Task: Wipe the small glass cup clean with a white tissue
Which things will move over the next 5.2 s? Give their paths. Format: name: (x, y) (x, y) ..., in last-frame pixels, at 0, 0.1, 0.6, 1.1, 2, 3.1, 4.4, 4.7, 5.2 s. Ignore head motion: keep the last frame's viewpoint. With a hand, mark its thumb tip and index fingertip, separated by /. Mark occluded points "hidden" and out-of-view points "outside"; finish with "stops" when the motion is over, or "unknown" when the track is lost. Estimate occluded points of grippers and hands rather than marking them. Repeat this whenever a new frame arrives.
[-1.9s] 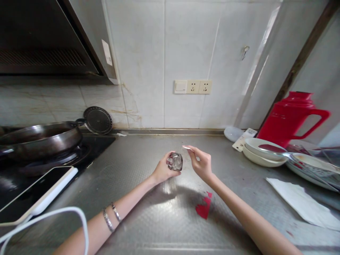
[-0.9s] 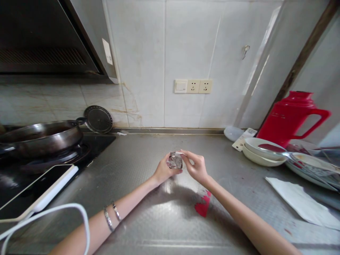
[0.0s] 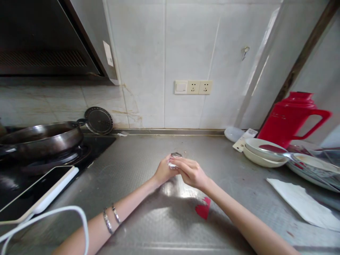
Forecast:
small folded white tissue: (172, 164) (176, 159) (173, 164) (179, 155) (174, 161) (173, 163) (179, 149) (180, 151) (183, 150)
left hand: (183, 170)/(179, 161) (185, 170)/(180, 160) (182, 169)/(177, 161) (182, 165)/(178, 161) (183, 169)/(181, 160) (183, 170)/(179, 163) (182, 165)/(179, 161) (176, 156)/(177, 162) (174, 162)/(174, 151)
right hand: (180, 167)/(170, 162) (184, 162)/(174, 158) (180, 167)/(170, 162) (184, 159)/(176, 154) (182, 165)/(173, 159) (181, 166)/(171, 161) (182, 153)/(177, 149) (177, 168)/(176, 147) (175, 163)/(179, 145)

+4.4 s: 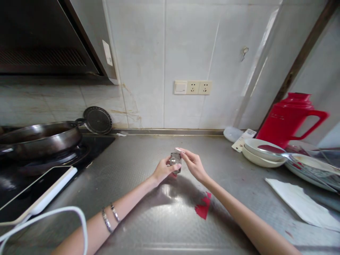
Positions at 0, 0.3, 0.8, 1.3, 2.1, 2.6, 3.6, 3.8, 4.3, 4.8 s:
small clear glass cup: (175, 161) (172, 159) (178, 155) (172, 159) (174, 163) (176, 164) (175, 164) (175, 165) (177, 165) (175, 161)
small folded white tissue: (179, 149) (180, 151) (183, 150) (177, 154) (177, 159) (178, 155) (176, 159) (174, 163) (179, 152) (170, 167)
left hand: (182, 165)/(179, 161) (175, 156)/(177, 162) (173, 162)/(173, 151) (180, 172)/(173, 151) (182, 175)/(174, 154) (183, 177)/(176, 157) (183, 175)/(176, 155) (182, 174)/(177, 156) (184, 178)/(176, 154) (182, 175)/(176, 153)
right hand: (182, 153)/(176, 150) (176, 169)/(176, 147) (174, 163)/(178, 145) (171, 165)/(172, 151) (183, 163)/(174, 158) (182, 159)/(175, 155) (182, 161)/(172, 157) (180, 165)/(170, 160) (183, 155)/(175, 152) (178, 169)/(167, 165)

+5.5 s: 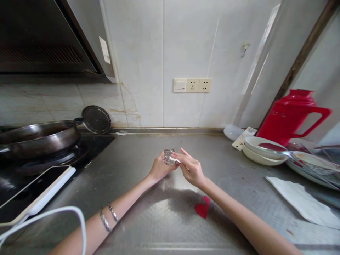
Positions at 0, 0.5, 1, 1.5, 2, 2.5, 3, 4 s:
small clear glass cup: (170, 157) (175, 162) (176, 163) (174, 161) (174, 166) (174, 161) stops
small folded white tissue: (174, 159) (177, 154) (179, 151) (167, 169) (170, 163) (175, 157) (170, 169) (181, 154)
left hand: (178, 165)/(173, 155) (183, 172)/(178, 160) (183, 175)/(176, 157) (181, 174)/(176, 157) (182, 173)/(178, 158) (183, 170)/(176, 160) (178, 170)/(176, 163) (182, 169)/(178, 159)
right hand: (181, 162)/(172, 157) (181, 158)/(174, 153) (183, 156)/(175, 152) (175, 169)/(164, 169) (177, 164)/(166, 162) (183, 158)/(173, 155) (177, 171)/(167, 169) (185, 159)/(177, 155)

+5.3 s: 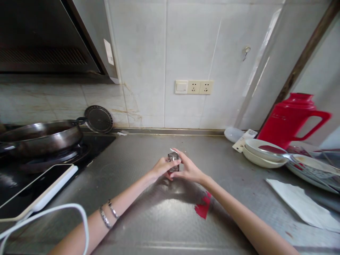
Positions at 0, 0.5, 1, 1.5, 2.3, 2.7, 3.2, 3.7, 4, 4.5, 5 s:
small clear glass cup: (173, 161) (180, 155) (175, 158) (173, 160) (173, 162) (175, 162) (173, 161) (176, 169) (177, 166) (177, 167) (174, 162)
small folded white tissue: (174, 151) (185, 153) (182, 159) (181, 150) (176, 157) (179, 150) (179, 153) (173, 162) (179, 151) (175, 158) (181, 147)
left hand: (180, 161)/(179, 164) (181, 167)/(167, 145) (182, 171)/(175, 153) (184, 171)/(176, 155) (182, 171)/(175, 156) (183, 172)/(174, 154) (181, 170)/(173, 154) (181, 176)/(179, 160) (183, 177)/(177, 157) (182, 175)/(178, 156) (182, 172)/(173, 156)
right hand: (172, 177)/(172, 149) (175, 161)/(175, 152) (171, 164)/(171, 156) (182, 150)/(178, 152) (181, 160)/(174, 156) (181, 153)/(177, 150) (184, 155)/(176, 152) (181, 164)/(170, 161) (184, 155)/(176, 153) (183, 161)/(171, 157) (184, 152)/(179, 148)

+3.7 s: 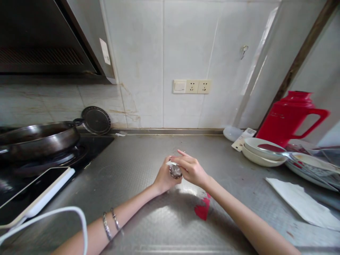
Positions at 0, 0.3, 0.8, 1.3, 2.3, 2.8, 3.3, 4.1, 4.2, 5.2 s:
small clear glass cup: (175, 169) (177, 167) (176, 167) (173, 163) (174, 163) (172, 160) (171, 159) (173, 162) (173, 161) (172, 159)
small folded white tissue: (172, 163) (178, 152) (174, 159) (180, 148) (175, 157) (181, 148) (170, 163) (168, 163) (167, 166) (175, 149)
left hand: (180, 177)/(178, 161) (182, 178)/(176, 158) (181, 176)/(177, 156) (181, 173)/(172, 157) (182, 172)/(174, 160) (181, 166)/(174, 162) (180, 164)/(178, 166) (181, 171)/(176, 163) (180, 170)/(175, 162) (181, 165)/(176, 158)
right hand: (180, 164)/(169, 162) (183, 156)/(174, 154) (182, 161)/(170, 158) (183, 152)/(178, 149) (180, 160)/(173, 156) (184, 154)/(178, 149) (176, 166)/(168, 162) (178, 165)/(167, 161) (177, 167)/(166, 162) (175, 160)/(172, 152)

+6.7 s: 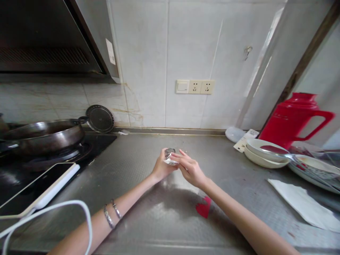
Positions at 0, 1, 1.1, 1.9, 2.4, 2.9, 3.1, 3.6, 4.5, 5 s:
small clear glass cup: (170, 156) (178, 162) (177, 164) (176, 161) (176, 161) (173, 156) (173, 157) (173, 154) hidden hidden
small folded white tissue: (170, 161) (176, 150) (172, 156) (179, 148) (184, 144) (173, 144) (171, 147) (164, 152) (166, 166) (174, 160)
left hand: (180, 167)/(171, 151) (184, 175)/(178, 157) (183, 174)/(181, 161) (185, 170)/(178, 158) (184, 166)/(180, 160) (166, 144)/(177, 155) (169, 145)/(178, 157) (166, 146)/(175, 156) unknown
right hand: (179, 163)/(170, 158) (184, 156)/(177, 152) (181, 160)/(172, 156) (185, 153)/(180, 152) (187, 148)/(183, 148) (178, 151)/(173, 145) (178, 152)/(172, 147) (173, 160)/(163, 153) (177, 173)/(168, 167) (187, 167)/(176, 161)

